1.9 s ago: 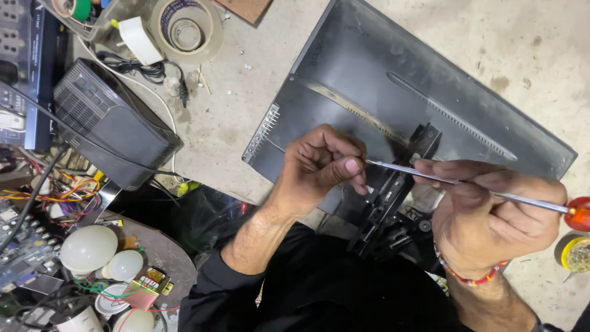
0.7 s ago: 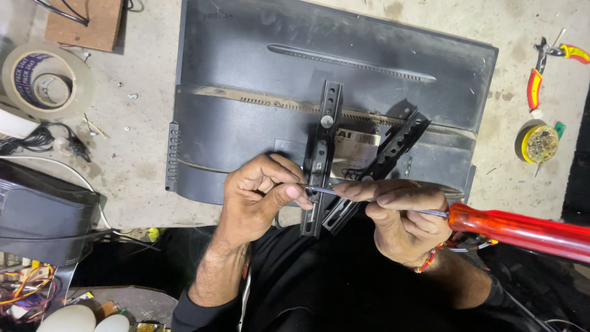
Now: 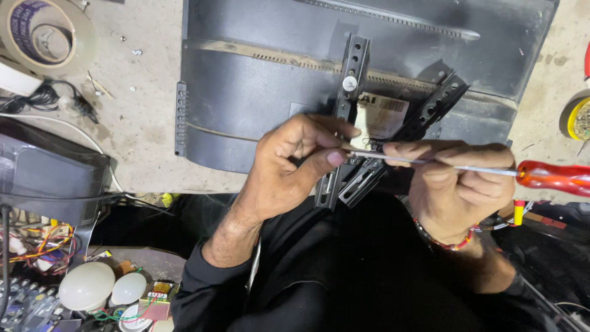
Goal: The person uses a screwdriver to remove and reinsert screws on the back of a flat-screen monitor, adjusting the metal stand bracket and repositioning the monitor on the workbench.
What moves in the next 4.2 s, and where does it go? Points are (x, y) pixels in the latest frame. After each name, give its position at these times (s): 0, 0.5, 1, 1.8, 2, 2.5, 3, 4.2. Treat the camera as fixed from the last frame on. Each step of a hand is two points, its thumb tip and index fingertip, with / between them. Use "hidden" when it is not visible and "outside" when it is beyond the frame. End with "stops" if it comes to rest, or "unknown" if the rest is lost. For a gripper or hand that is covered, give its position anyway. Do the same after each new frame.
red-handled screwdriver: (502, 172) (506, 151) (428, 107) (367, 80) (367, 91) (320, 71) (325, 75) (352, 150)
small screw: (345, 150) (367, 144) (321, 141) hidden hidden hidden hidden hidden
left hand: (335, 154)/(330, 150) (253, 147)/(256, 142) (267, 158)/(278, 149) (311, 143)/(299, 130) (298, 149)/(296, 141) (296, 206)/(296, 199) (307, 190)/(304, 183) (342, 123)/(343, 115)
right hand: (442, 175)/(449, 154) (461, 150)/(473, 138) (355, 125)/(360, 117) (325, 141)/(326, 124) (338, 136)/(331, 131) (319, 117)/(320, 108) (315, 129)/(336, 114) (340, 129)/(345, 124)

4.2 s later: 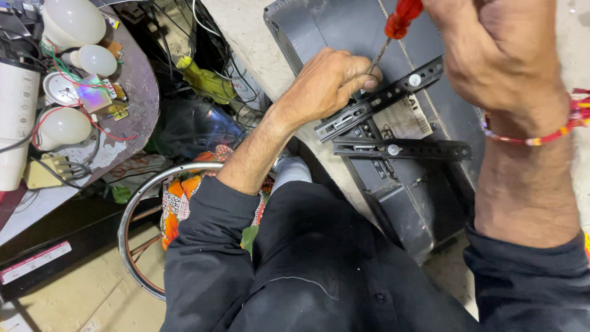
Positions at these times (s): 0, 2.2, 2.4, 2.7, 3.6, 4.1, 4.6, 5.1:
red-handled screwdriver: (395, 30) hidden hidden (474, 155) (522, 208) (505, 194) (473, 174) (479, 189)
small screw: hidden hidden hidden (338, 159) (402, 173) (396, 167) hidden hidden
left hand: (374, 78)/(378, 77) (262, 150)/(260, 143) (292, 161)/(296, 158) (319, 158)/(333, 162) (363, 181)/(375, 162) (355, 178)/(358, 163) (359, 181)/(363, 166) (349, 176)/(352, 160)
right hand: outside (382, 64)/(390, 78) (374, 66)/(385, 76) (416, 160)/(424, 148) (458, 188)/(466, 185) (436, 174)/(443, 175) (403, 169)/(426, 160) (414, 169)/(440, 166)

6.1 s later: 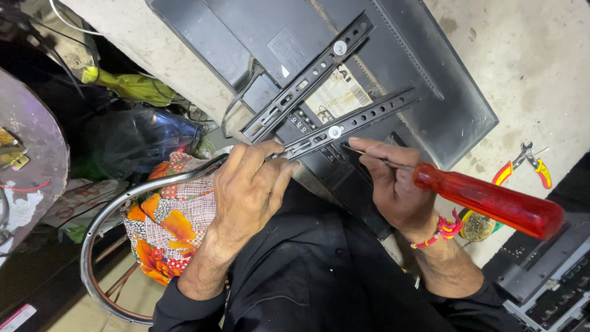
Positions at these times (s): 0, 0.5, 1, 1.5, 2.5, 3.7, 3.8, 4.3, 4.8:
red-handled screwdriver: (438, 181) (471, 142) (440, 137) (429, 130) (488, 115) (480, 64) (483, 48) (451, 31) (445, 36)
left hand: (294, 167)/(283, 163) (308, 177)/(285, 186) (313, 179)/(298, 182) (319, 183)/(301, 178) (314, 174)/(294, 163) (265, 141)/(247, 119) (265, 143)/(245, 120) (268, 141)/(255, 126) (272, 141)/(258, 126)
right hand: (368, 158)/(380, 149) (395, 135)/(414, 127) (369, 131)/(385, 128) (351, 128)/(366, 124) (423, 122)/(425, 120) (443, 95)/(437, 93) (449, 76)/(445, 74) (408, 70)/(421, 68) (406, 69)/(417, 69)

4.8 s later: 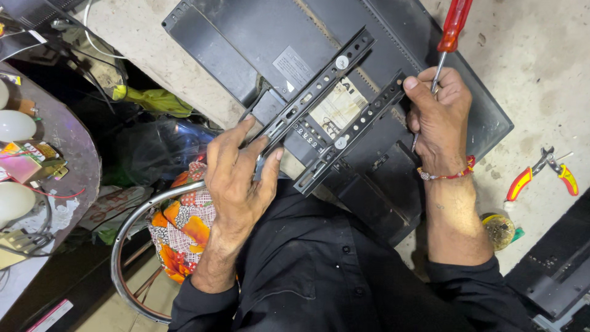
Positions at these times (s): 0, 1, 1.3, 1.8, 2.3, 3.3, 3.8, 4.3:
red-handled screwdriver: (447, 44) (444, 44) (440, 43) (438, 42) (446, 44) (496, 179) (513, 227) (474, 153)
black slotted metal bracket: (313, 90) (310, 94) (310, 94) (315, 89) (316, 89) (336, 77) stops
black slotted metal bracket: (351, 132) (349, 132) (352, 131) (351, 130) (374, 113) stops
left hand: (278, 152)/(264, 139) (333, 192)/(314, 161) (299, 156)/(277, 137) (290, 139)/(272, 113) (289, 138)/(270, 113) (267, 124)/(239, 77) unknown
right hand: (410, 78)/(422, 77) (423, 69)/(422, 78) (417, 72)/(419, 78) (410, 75)/(416, 78) (443, 63)/(426, 70) (533, 193)/(519, 189) (541, 202)/(535, 207) (481, 150)/(502, 152)

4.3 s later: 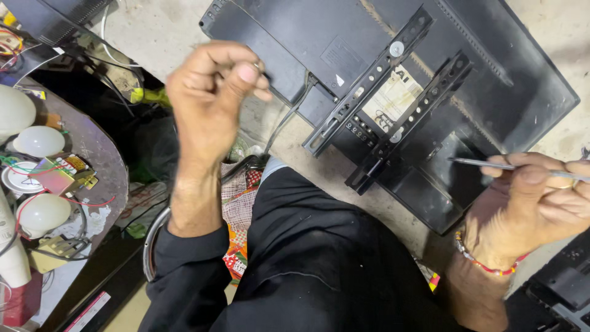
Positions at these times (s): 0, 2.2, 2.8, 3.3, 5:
red-handled screwdriver: (525, 169) (547, 214) (486, 221) (481, 207) hidden
right hand: (536, 168)/(558, 168) (526, 212)/(512, 215) (492, 211)/(489, 212) (457, 235)/(466, 238) unknown

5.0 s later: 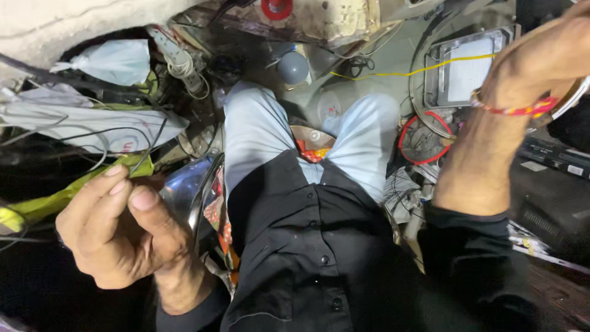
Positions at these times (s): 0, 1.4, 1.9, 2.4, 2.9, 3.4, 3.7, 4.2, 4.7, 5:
left hand: (141, 187)/(122, 181) outside outside outside outside outside outside outside outside outside

